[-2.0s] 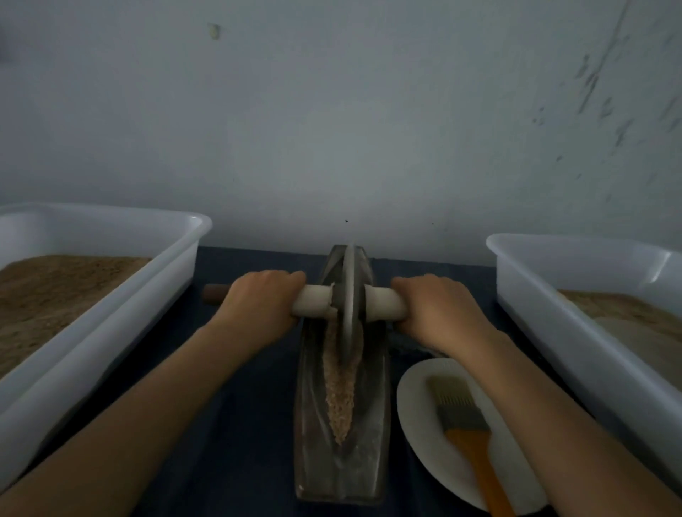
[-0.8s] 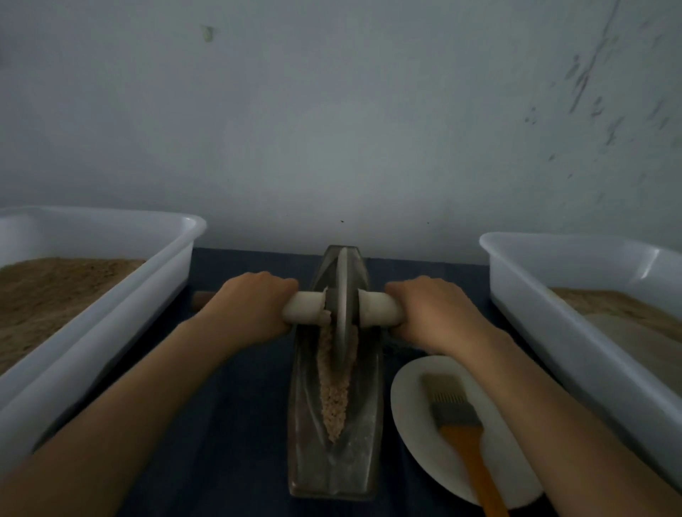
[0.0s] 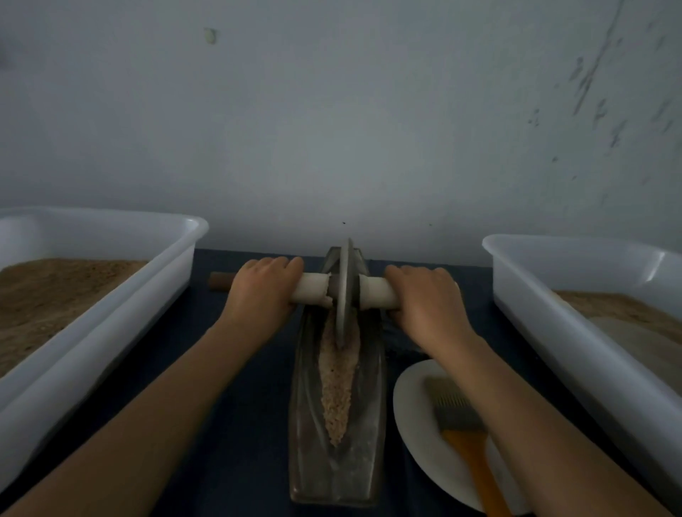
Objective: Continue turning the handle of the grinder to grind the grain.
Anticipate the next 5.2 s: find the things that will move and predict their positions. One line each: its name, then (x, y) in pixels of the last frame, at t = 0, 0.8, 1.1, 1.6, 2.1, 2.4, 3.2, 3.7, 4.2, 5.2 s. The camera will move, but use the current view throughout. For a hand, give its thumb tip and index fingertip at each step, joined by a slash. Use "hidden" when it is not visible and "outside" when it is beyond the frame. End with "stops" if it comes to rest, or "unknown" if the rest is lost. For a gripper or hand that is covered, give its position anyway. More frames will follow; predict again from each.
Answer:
metal grinding wheel with wrapped handles: (345, 290) (343, 324) (341, 294) (344, 340) (344, 305) (343, 295) (346, 311) (345, 313) (344, 327) (342, 340)
left hand: (301, 290)/(298, 273) (285, 345)/(292, 325) (300, 297)/(297, 279) (280, 363)/(285, 344) (295, 312)/(295, 292) (301, 298)/(296, 281) (292, 320)/(294, 299) (293, 323)/(295, 301) (284, 347)/(287, 328) (272, 366)/(277, 350)
right hand: (386, 299)/(386, 286) (391, 346)/(389, 331) (381, 300)/(382, 286) (402, 367)/(401, 355) (386, 312)/(386, 306) (385, 302)/(385, 291) (385, 327)/(389, 318) (387, 330)/(387, 318) (392, 353)/(392, 340) (394, 369)/(389, 347)

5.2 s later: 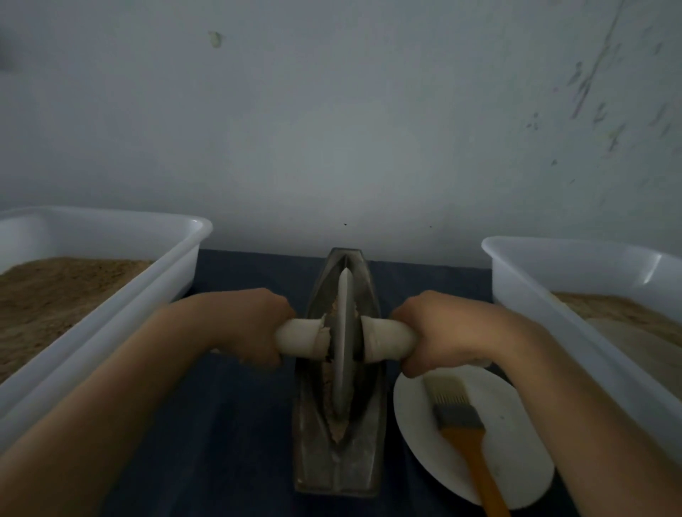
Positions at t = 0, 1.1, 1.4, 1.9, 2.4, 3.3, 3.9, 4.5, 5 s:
metal grinding wheel with wrapped handles: (344, 339) (341, 344) (347, 300) (347, 316) (344, 325) (343, 343) (344, 288) (345, 345) (348, 290)
left hand: (276, 363)/(280, 348) (273, 368)/(276, 355) (299, 302)/(298, 284) (295, 326)/(296, 304) (285, 345)/(293, 325) (278, 370)/(280, 353) (303, 290)/(300, 272) (278, 371)/(280, 352) (309, 293)/(307, 268)
right hand: (395, 367)/(390, 346) (406, 374)/(406, 365) (389, 309)/(389, 299) (392, 337)/(391, 324) (393, 349)/(394, 340) (403, 371)/(397, 351) (390, 293)/(386, 282) (408, 376)/(403, 361) (392, 295)/(388, 286)

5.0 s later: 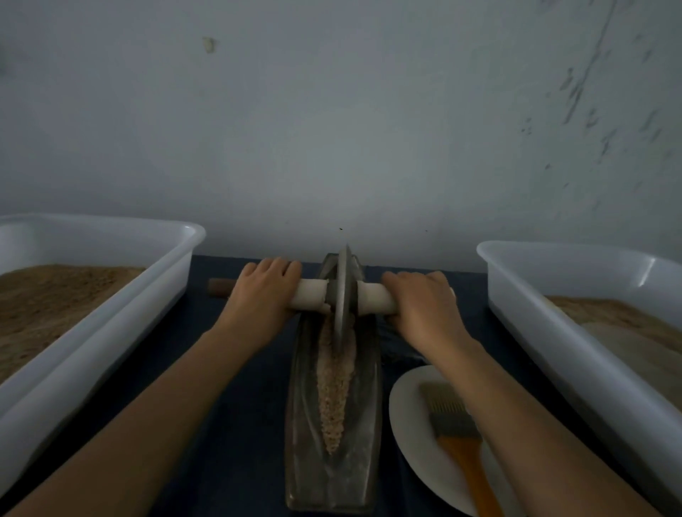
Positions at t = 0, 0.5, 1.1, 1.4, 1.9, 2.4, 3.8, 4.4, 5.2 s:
metal grinding wheel with wrapped handles: (343, 296) (343, 344) (345, 294) (341, 315) (339, 330) (344, 297) (342, 325) (345, 310) (338, 349)
left hand: (303, 300)/(301, 275) (277, 368)/(286, 344) (300, 297)/(301, 274) (293, 325)/(293, 303) (280, 349)/(290, 327) (297, 298)/(297, 281) (288, 340)/(294, 316) (295, 315)/(296, 294) (272, 376)/(280, 358)
right hand: (387, 302)/(383, 292) (395, 372)/(389, 352) (386, 301)/(384, 291) (386, 330)/(386, 320) (391, 354)/(388, 341) (388, 304)/(387, 297) (388, 348)/(387, 335) (390, 329)/(385, 319) (394, 376)/(388, 354)

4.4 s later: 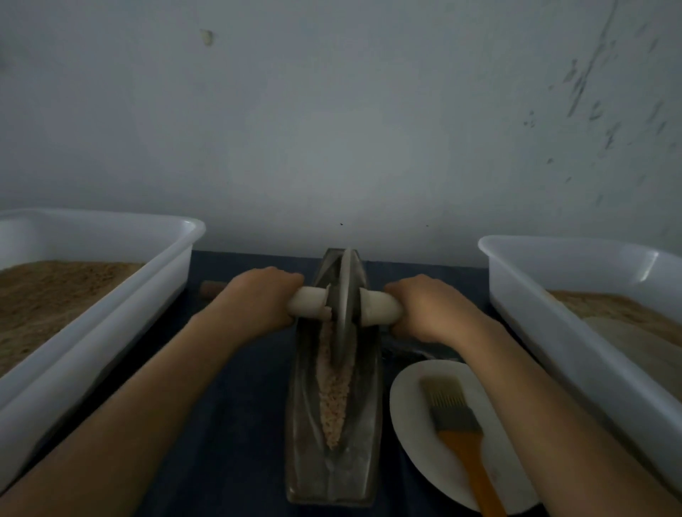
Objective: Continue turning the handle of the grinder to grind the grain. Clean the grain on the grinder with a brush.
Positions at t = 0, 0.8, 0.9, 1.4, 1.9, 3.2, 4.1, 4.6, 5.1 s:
metal grinding wheel with wrapped handles: (345, 305) (338, 344) (339, 331) (341, 297) (338, 346) hidden (344, 291) stops
orange-handled brush: (462, 441) (462, 441) (462, 441) (462, 441) (462, 441) hidden (359, 330) (357, 341) (408, 321)
left hand: (295, 310)/(296, 289) (272, 371)/(280, 353) (278, 354)/(287, 334) (296, 301)/(294, 283) (270, 373)/(278, 353) unknown
right hand: (390, 324)/(385, 313) (394, 371)/(388, 349) (392, 357)/(386, 340) (385, 304)/(384, 297) (393, 371)/(385, 350) unknown

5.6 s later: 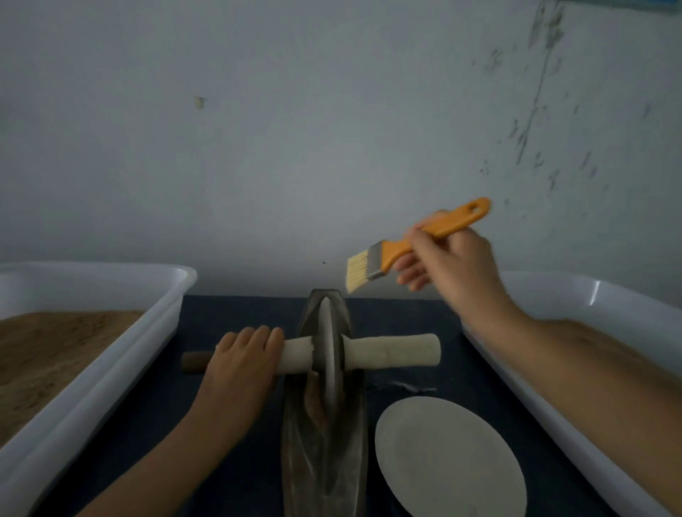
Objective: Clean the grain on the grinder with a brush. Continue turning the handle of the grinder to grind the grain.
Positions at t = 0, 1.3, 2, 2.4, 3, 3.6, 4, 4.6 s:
metal grinding wheel with wrapped handles: (327, 354) (321, 372) (322, 371) (322, 367) (321, 367) (328, 357) (325, 320) (331, 370)
orange-handled brush: (406, 247) (341, 295) (377, 273) (526, 455) (446, 469) stops
left hand: (270, 399)/(277, 359) (260, 391)/(267, 356) (261, 396)/(268, 359) (246, 418)/(260, 366) (250, 419)/(264, 362) (257, 391)/(266, 353) (276, 335)/(276, 311) (274, 377)/(280, 352)
right hand: (409, 229)/(407, 244) (335, 274)/(342, 292) (382, 252)/(379, 271) (500, 445)/(494, 456) (481, 514)/(431, 432) (375, 395)/(370, 356) (369, 323)/(363, 309) (372, 378)/(366, 356)

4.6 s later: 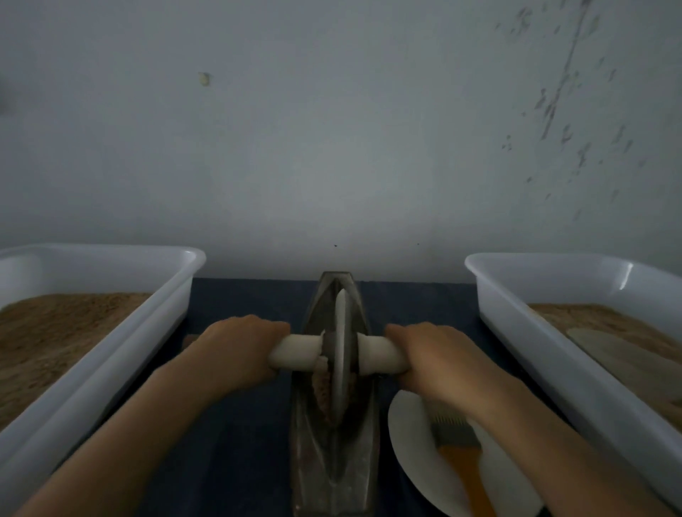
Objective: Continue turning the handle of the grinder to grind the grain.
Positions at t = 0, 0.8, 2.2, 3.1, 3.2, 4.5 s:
metal grinding wheel with wrapped handles: (341, 354) (337, 322) (343, 360) (339, 335) (339, 350) (338, 363)
left hand: (283, 360)/(289, 335) (292, 333)/(292, 304) (286, 385)/(298, 356) (298, 352)/(297, 318) (292, 370)/(295, 338) (281, 388)/(290, 363)
right hand: (384, 363)/(377, 340) (378, 330)/(374, 310) (386, 385)/(386, 362) (378, 350)/(375, 327) (383, 373)/(385, 350) (390, 383)/(380, 360)

